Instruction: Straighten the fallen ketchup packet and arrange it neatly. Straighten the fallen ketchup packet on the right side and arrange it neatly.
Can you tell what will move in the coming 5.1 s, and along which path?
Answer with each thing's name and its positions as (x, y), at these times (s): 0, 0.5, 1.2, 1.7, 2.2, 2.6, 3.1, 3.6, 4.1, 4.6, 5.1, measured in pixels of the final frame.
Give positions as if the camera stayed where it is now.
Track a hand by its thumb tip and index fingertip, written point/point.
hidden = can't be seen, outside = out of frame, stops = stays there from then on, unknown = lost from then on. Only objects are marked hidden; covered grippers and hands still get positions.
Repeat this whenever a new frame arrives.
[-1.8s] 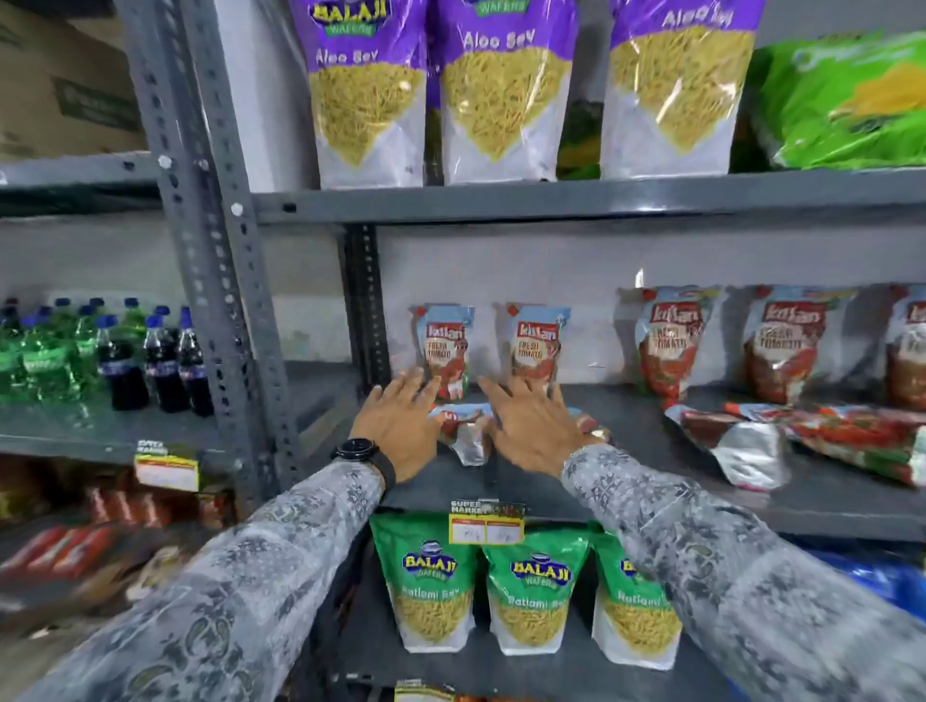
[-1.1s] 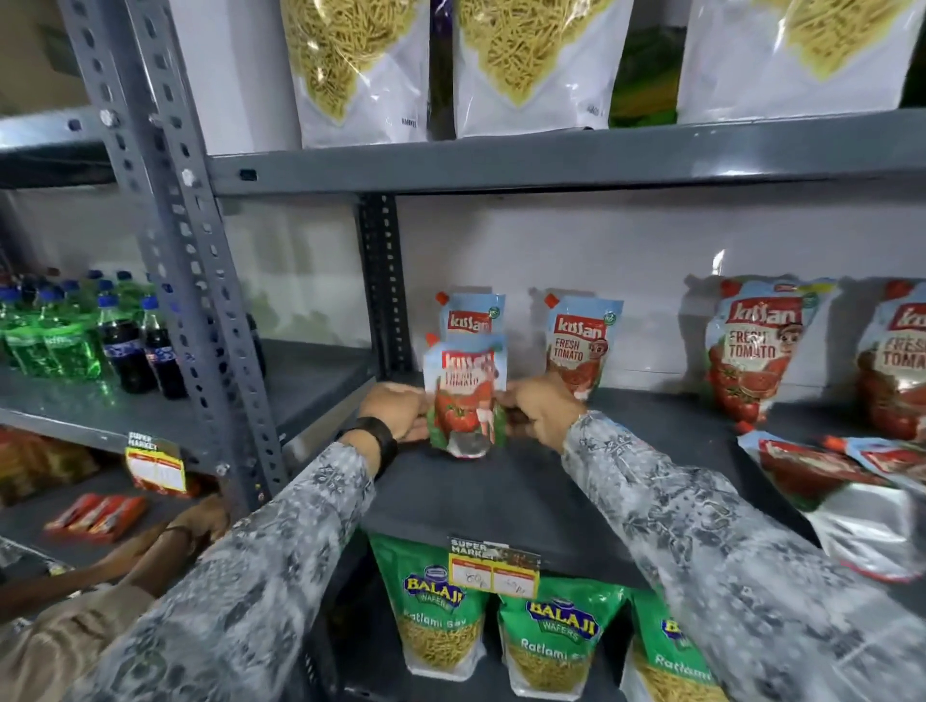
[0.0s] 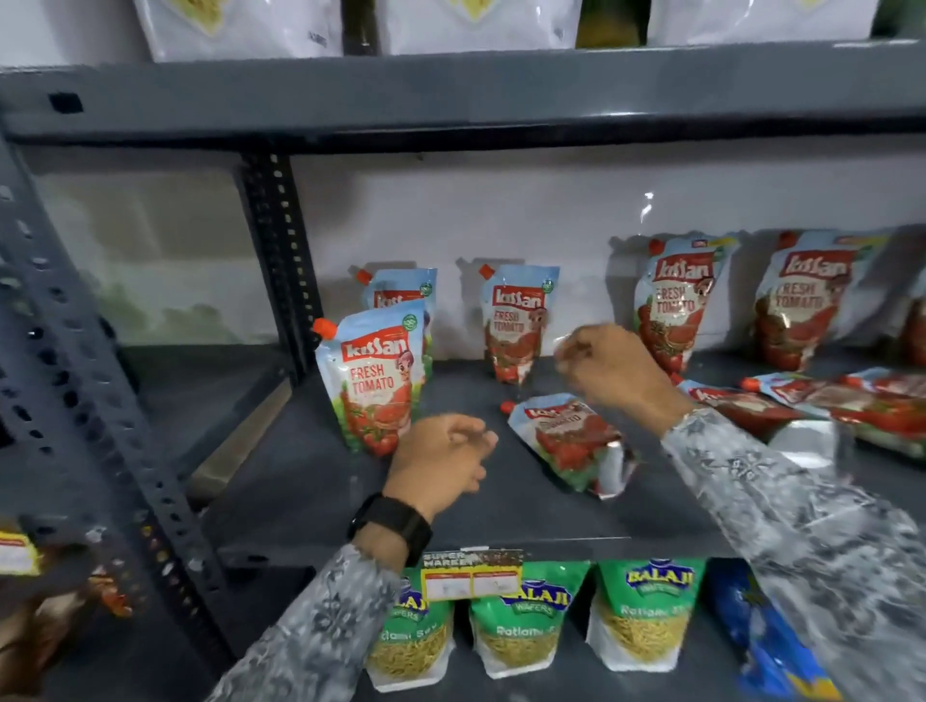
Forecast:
small Kissan ketchup pouch: (573, 441) (573, 428) (508, 375) (494, 376) stops
large Kissan ketchup pouch: (767, 424) (767, 424) (767, 424) (767, 424) (756, 440) (738, 437) (709, 335) (695, 360) stops
large Kissan ketchup pouch: (851, 411) (851, 411) (851, 411) (851, 411) (851, 411) (851, 411) (851, 411) (851, 411) outside outside outside
left hand: (492, 437)/(485, 432) (568, 431)/(547, 445) (494, 408)/(481, 389) (558, 406)/(557, 395) (770, 394)/(705, 416) (763, 415)/(726, 426) (716, 369)/(681, 325) (688, 390)/(649, 357) (908, 413)/(862, 418) (913, 412)/(862, 407) (899, 344)/(877, 305)
right hand: (567, 370)/(555, 367) (598, 411)/(594, 410) (550, 383)/(551, 378) (666, 363)/(660, 350) (805, 402)/(805, 422) (778, 416)/(781, 407) (739, 368)/(761, 315) (736, 387)/(736, 355) (911, 388)/outside (919, 396)/(897, 395) (919, 351)/(923, 313)

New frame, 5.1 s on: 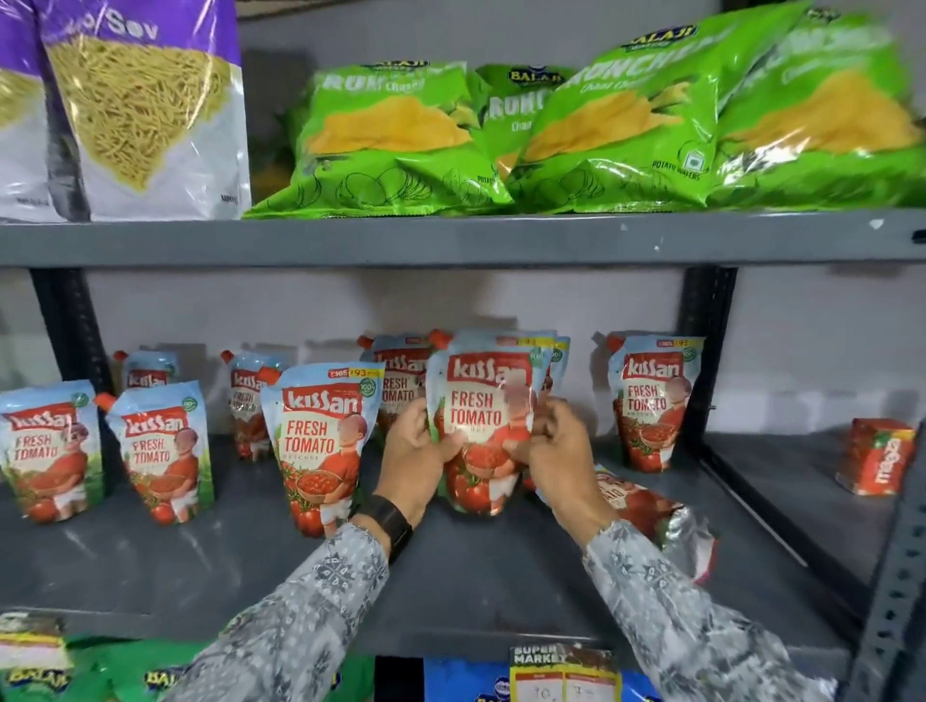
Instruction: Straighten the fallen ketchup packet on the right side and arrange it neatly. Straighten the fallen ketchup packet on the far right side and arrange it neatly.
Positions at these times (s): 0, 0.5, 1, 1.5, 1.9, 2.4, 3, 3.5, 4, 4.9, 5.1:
large Kissan ketchup pouch: (482, 424) (482, 450) (499, 449) (499, 449) (499, 449) (499, 449) (499, 449) (483, 449) (509, 448) (536, 446) (533, 448)
large Kissan ketchup pouch: (658, 522) (658, 522) (626, 525) (633, 450) (630, 454) (662, 452) (689, 449) stops
left hand: (464, 443)/(453, 405) (456, 463)/(434, 428) (601, 503)/(594, 507) (626, 459)/(619, 435) (622, 474)/(594, 431) (669, 495)/(650, 449) (605, 519)/(586, 471) (473, 493)/(449, 433) (503, 486)/(490, 441) (530, 485)/(517, 448) (528, 487)/(516, 450)
right hand: (508, 450)/(520, 414) (505, 468)/(515, 436) (627, 486)/(645, 495) (664, 433)/(672, 421) (670, 462)/(688, 436) (682, 491)/(689, 455) (667, 513)/(697, 512) (492, 509)/(496, 450) (515, 496)/(524, 465) (543, 527)/(553, 462) (536, 524)/(551, 459)

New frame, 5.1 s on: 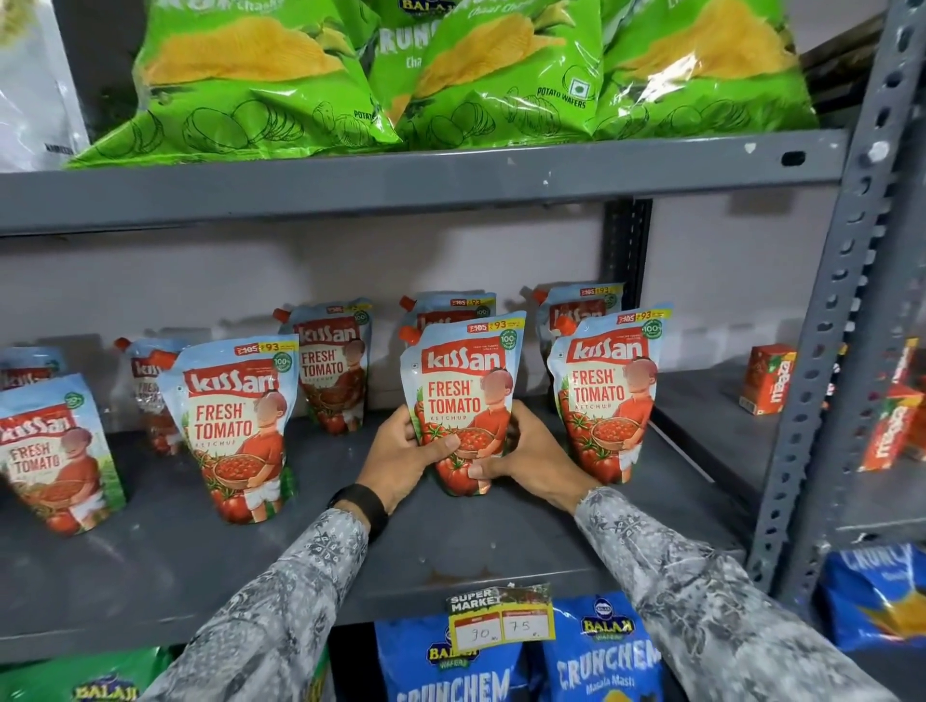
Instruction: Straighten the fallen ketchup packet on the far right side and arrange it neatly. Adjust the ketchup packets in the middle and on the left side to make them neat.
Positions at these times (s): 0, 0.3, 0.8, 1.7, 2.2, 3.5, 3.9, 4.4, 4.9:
large Kissan ketchup pouch: (237, 428) (237, 428) (237, 428) (242, 429) (281, 431) (272, 433) stops
large Kissan ketchup pouch: (464, 405) (470, 407) (474, 407) (503, 414) (503, 414) (503, 414) (503, 414) hidden hidden
left hand: (459, 444)/(445, 409) (461, 445)/(449, 411) (443, 452)/(424, 415) (217, 480)/(219, 433) (256, 482)/(256, 435) (43, 511)/(55, 460) outside outside outside
right hand: (470, 478)/(483, 414) (469, 480)/(483, 413) (479, 476)/(507, 428) (234, 488)/(265, 427) (274, 488)/(301, 434) (76, 508)/(109, 468) outside outside outside

